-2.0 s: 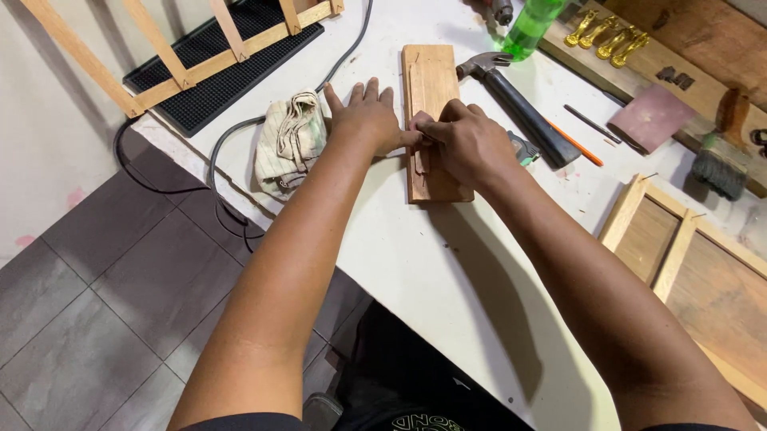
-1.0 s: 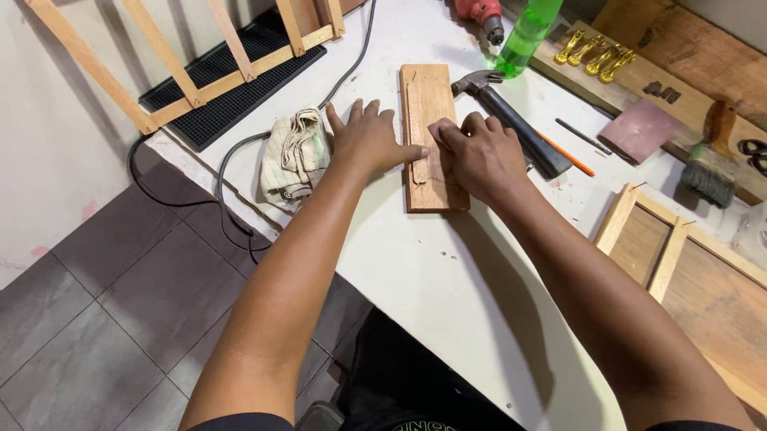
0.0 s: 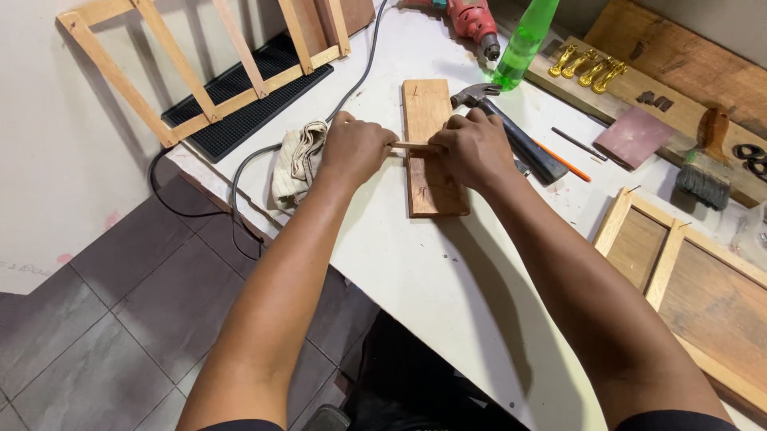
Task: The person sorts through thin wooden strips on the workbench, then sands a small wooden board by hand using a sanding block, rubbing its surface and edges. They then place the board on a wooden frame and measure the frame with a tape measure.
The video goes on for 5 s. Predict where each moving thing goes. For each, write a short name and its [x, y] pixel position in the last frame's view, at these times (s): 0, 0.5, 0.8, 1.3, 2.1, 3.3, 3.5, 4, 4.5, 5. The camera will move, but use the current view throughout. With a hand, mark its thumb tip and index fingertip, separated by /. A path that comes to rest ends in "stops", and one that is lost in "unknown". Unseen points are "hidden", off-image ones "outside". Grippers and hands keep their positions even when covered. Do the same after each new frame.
short thin wooden strip: [413, 146] [484, 156] [577, 194] [733, 274] outside [749, 321] [748, 322] [745, 323] [738, 325] [745, 330]
small folded maroon sandpaper: [448, 135] [453, 132] [458, 147] stops
left hand: [390, 145]/[393, 145] [466, 153]/[461, 151] [548, 194]/[556, 179] [684, 269]/[705, 246] outside outside/[765, 258] [765, 285]/[765, 261] [765, 286]/[763, 265] [757, 287]/[757, 266] [765, 291]/outside
right hand: [446, 147]/[432, 142] [509, 176]/[509, 159] [605, 219]/[617, 206] outside outside [756, 354]/outside [752, 356]/[766, 335] [753, 359]/outside [763, 361]/[762, 335] outside

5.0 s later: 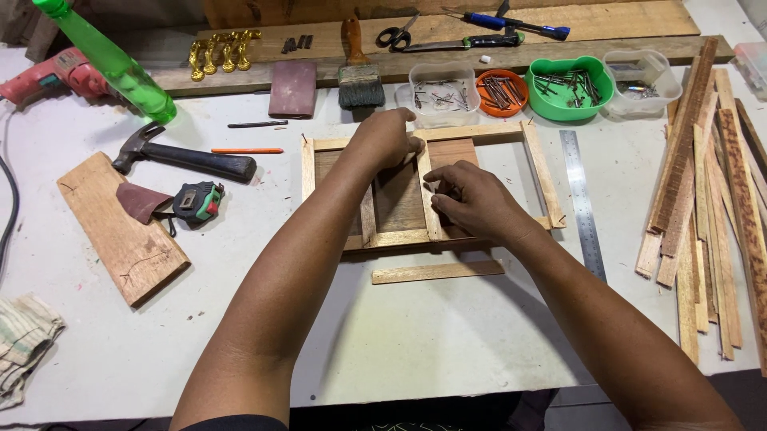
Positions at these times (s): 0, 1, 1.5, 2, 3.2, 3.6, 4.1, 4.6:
black and green tape measure: [198, 202] [167, 206] [169, 186] [350, 144] [330, 150] [344, 166] [375, 224] [336, 227]
left hand: [420, 147]/[411, 117] [180, 235]/[153, 183] [181, 209]/[172, 173] [367, 163]/[354, 142] [343, 157]/[329, 152] [364, 182]/[345, 166] [394, 253]/[372, 220] [353, 249]/[332, 226]
right hand: [434, 201]/[430, 181] [191, 200]/[195, 189] [193, 179]/[202, 171] [378, 147]/[382, 142] [421, 149]/[422, 149] [411, 168]/[412, 166] [407, 228]/[408, 224] [429, 226]/[429, 224]

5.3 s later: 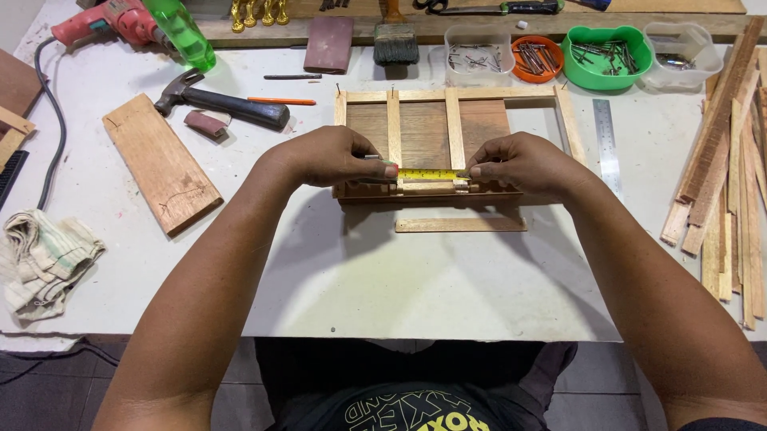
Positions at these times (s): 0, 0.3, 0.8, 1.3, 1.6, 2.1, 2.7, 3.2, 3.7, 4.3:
black and green tape measure: [378, 165] [425, 144] [471, 89] [467, 70] [465, 64] [467, 62] [453, 81] [274, 123] [243, 176] [250, 192]
left hand: [397, 176]/[369, 167] [442, 161]/[419, 150] [481, 108]/[485, 58] [476, 89]/[484, 43] [479, 81]/[483, 38] [480, 80]/[484, 37] [470, 92]/[464, 55] [269, 145]/[256, 113] [226, 195]/[201, 165] [246, 161]/[235, 153]
right hand: [473, 173]/[471, 172] [468, 160]/[467, 162] [488, 126]/[489, 136] [490, 174]/[495, 182] [489, 178]/[493, 185] [489, 186]/[492, 192] [481, 110]/[478, 117] [289, 152]/[303, 149] [237, 178]/[252, 170] [260, 173]/[266, 162]

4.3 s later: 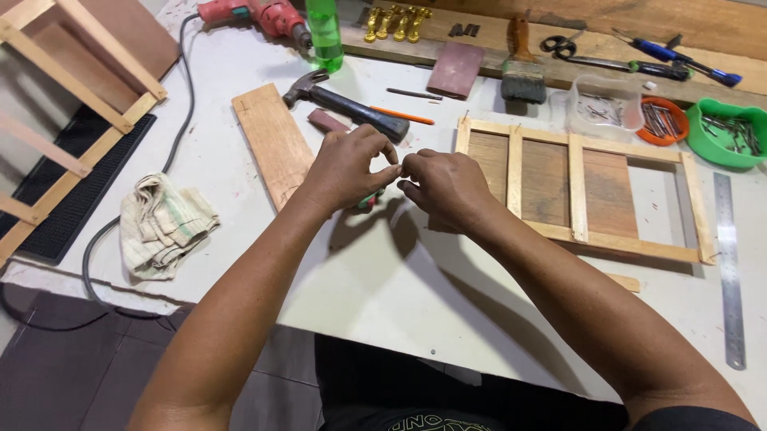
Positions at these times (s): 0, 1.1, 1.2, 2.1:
left hand: [398, 173]/[388, 162] [638, 98]/[635, 97] [627, 89]/[626, 91] [584, 74]/[583, 76]
right hand: [405, 186]/[411, 176] [684, 145]/[687, 145] [678, 125]/[680, 124] [601, 96]/[605, 94]

